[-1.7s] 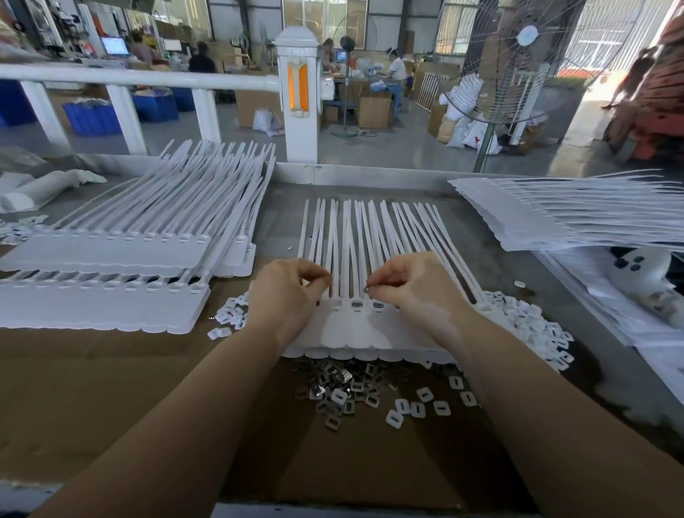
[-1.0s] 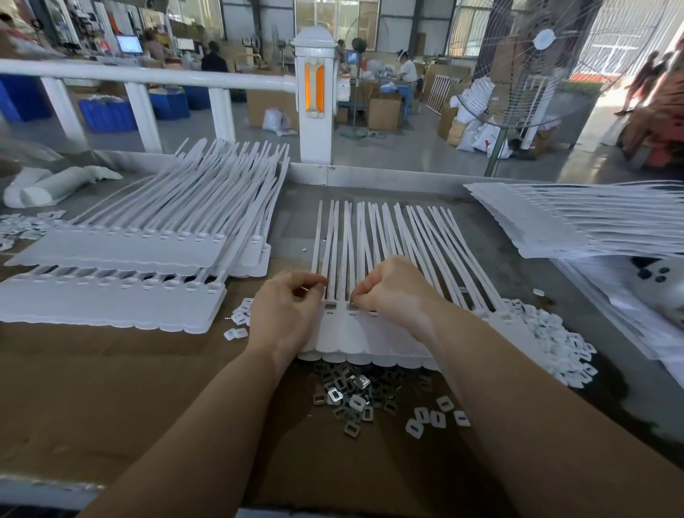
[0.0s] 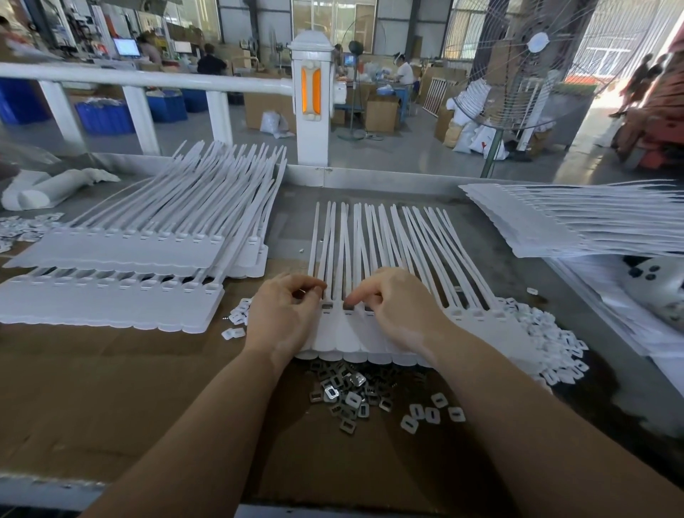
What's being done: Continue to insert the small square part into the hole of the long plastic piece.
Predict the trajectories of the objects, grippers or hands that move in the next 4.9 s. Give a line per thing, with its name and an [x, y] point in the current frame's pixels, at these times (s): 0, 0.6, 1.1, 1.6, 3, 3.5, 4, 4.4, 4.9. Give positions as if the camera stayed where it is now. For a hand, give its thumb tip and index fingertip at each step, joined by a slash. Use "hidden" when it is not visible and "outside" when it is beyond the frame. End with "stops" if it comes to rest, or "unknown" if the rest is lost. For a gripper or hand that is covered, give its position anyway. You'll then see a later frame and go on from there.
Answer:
left hand: [318, 282]/[328, 280] [313, 275]/[323, 275] [250, 241]/[267, 252] [249, 244]/[259, 237] [303, 275]/[308, 269] [299, 285]/[310, 276] [298, 286]/[313, 279] stops
right hand: [375, 291]/[343, 299] [407, 275]/[383, 279] [417, 281]/[396, 284] [352, 296]/[323, 291] [437, 298]/[414, 304] [433, 300]/[406, 303] [369, 364]/[361, 364] [338, 377]/[326, 364] [331, 370]/[319, 362]

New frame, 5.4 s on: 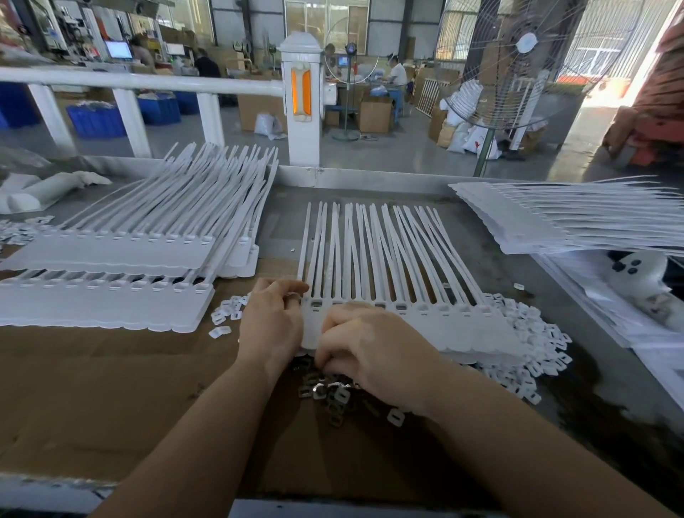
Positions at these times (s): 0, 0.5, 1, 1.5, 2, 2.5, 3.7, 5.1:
small square metal insert: [322, 371] [433, 303] [421, 306] [422, 307] [421, 307] [420, 307] [416, 314] hidden
right hand: [316, 358]/[312, 361] [435, 299]/[429, 300] [430, 296]/[418, 295] [439, 302]/[419, 299] [445, 301]/[423, 299] [423, 298]/[414, 301] [414, 303]/[410, 305] [410, 323]/[404, 323]

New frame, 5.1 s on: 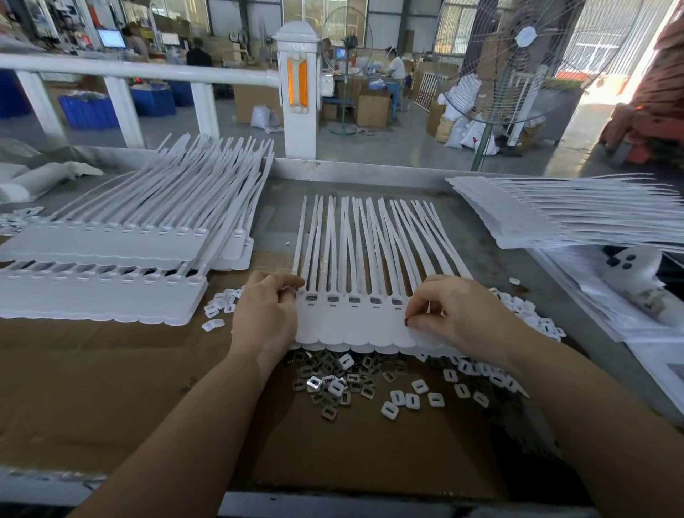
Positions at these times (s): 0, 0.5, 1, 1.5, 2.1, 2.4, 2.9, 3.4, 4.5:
small square metal insert: [407, 321] [407, 324] [407, 325] [406, 324] [406, 325] [409, 336] [411, 350] [414, 317] [450, 279]
left hand: [285, 281]/[302, 276] [308, 284]/[300, 266] [312, 284]/[304, 264] [324, 297]/[307, 258] [329, 304]/[308, 258] [329, 303]/[308, 258] [329, 302]/[307, 257] [329, 303]/[307, 257] [334, 311]/[306, 248]
right hand: [405, 317]/[399, 317] [401, 320]/[400, 319] [402, 319]/[401, 317] [402, 313]/[394, 310] [406, 319]/[399, 319] [403, 342]/[404, 338] [409, 353]/[413, 350] [415, 314]/[414, 316] [450, 278]/[448, 259]

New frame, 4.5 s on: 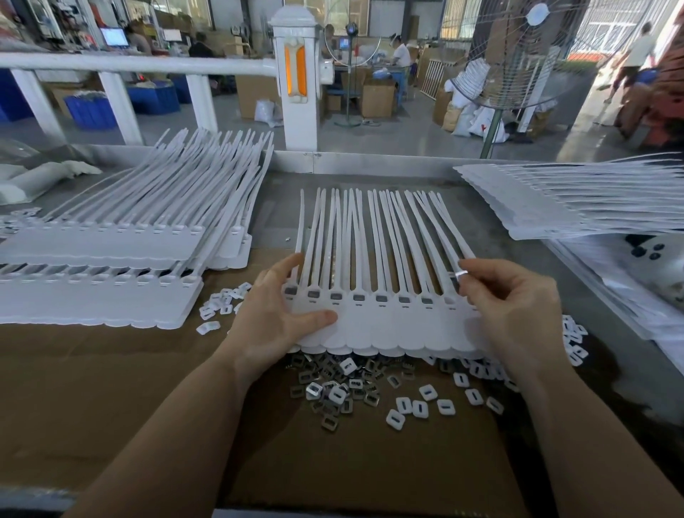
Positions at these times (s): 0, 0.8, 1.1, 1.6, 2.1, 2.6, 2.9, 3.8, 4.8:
small square metal insert: [461, 274] [476, 276] [482, 268] [487, 264] [473, 272] [449, 294] [449, 297] stops
left hand: [336, 311]/[305, 244] [338, 316]/[322, 245] [335, 314]/[317, 243] [332, 313]/[315, 240] [333, 312]/[314, 242] [331, 310]/[313, 247] stops
right hand: [460, 274]/[458, 254] [478, 277]/[473, 268] [487, 270]/[483, 261] [491, 266]/[489, 255] [475, 273]/[475, 266] [454, 288]/[448, 289] [452, 288]/[448, 295] [474, 294]/[448, 297] [424, 362]/[424, 351]

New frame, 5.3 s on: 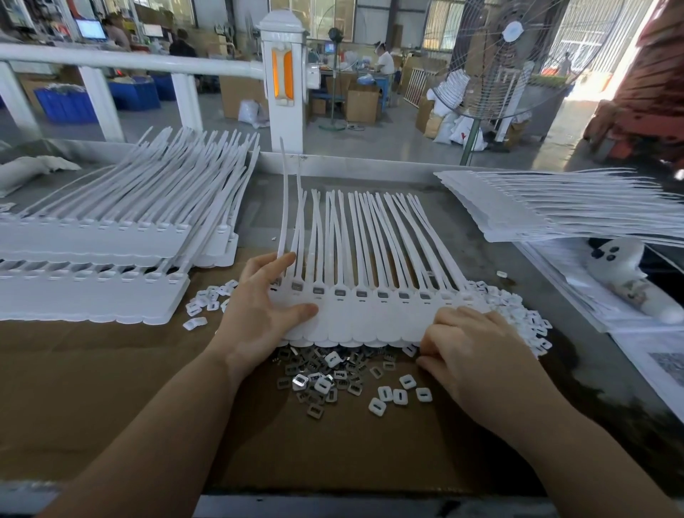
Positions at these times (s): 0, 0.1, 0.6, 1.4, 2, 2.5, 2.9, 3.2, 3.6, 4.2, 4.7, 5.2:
small square metal insert: hidden hidden [417, 347] [449, 285] [458, 285] [443, 289] [444, 294] [443, 295] [444, 295] stops
right hand: [406, 341]/[408, 340] [405, 343]/[409, 336] [392, 339]/[416, 340] [451, 287]/[447, 287] [460, 285]/[457, 280] [445, 275]/[436, 280] [450, 278]/[441, 286] [446, 282]/[438, 284] [448, 282]/[437, 279] [373, 338]/[369, 334] [386, 339]/[381, 340] [379, 350]/[372, 335]

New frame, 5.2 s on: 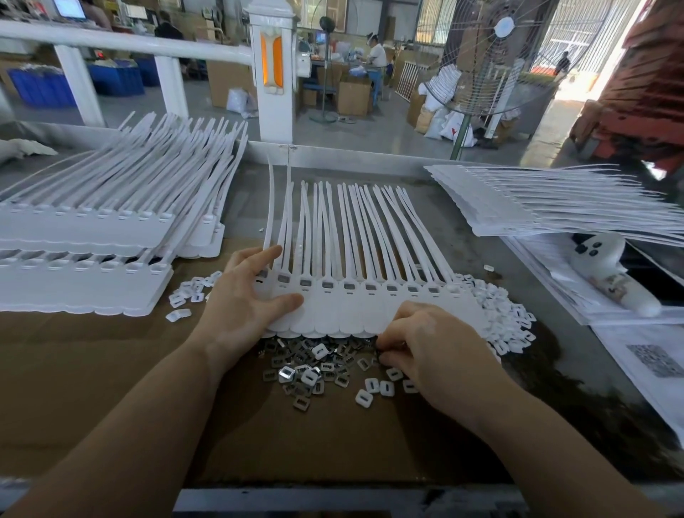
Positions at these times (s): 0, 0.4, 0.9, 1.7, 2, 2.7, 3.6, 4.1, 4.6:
small square metal insert: [378, 350] [378, 352] [449, 286] [452, 290] [453, 290] [453, 291] hidden hidden hidden
small white square plastic cap: hidden hidden hidden hidden hidden hidden [326, 337] [326, 293] hidden
left hand: [304, 292]/[284, 238] [304, 292]/[284, 238] [304, 293]/[284, 239] [303, 293]/[285, 237] [303, 293]/[285, 238] [304, 294]/[284, 241] [300, 286]/[302, 255] [326, 294]/[332, 286] [207, 260]/[210, 258]
right hand: [367, 342]/[360, 328] [366, 340]/[364, 332] [456, 283]/[450, 283] [467, 295]/[453, 292] [471, 304]/[456, 296] [469, 298]/[452, 283] [319, 332]/[319, 329] [325, 292]/[324, 282] [313, 339]/[298, 336]

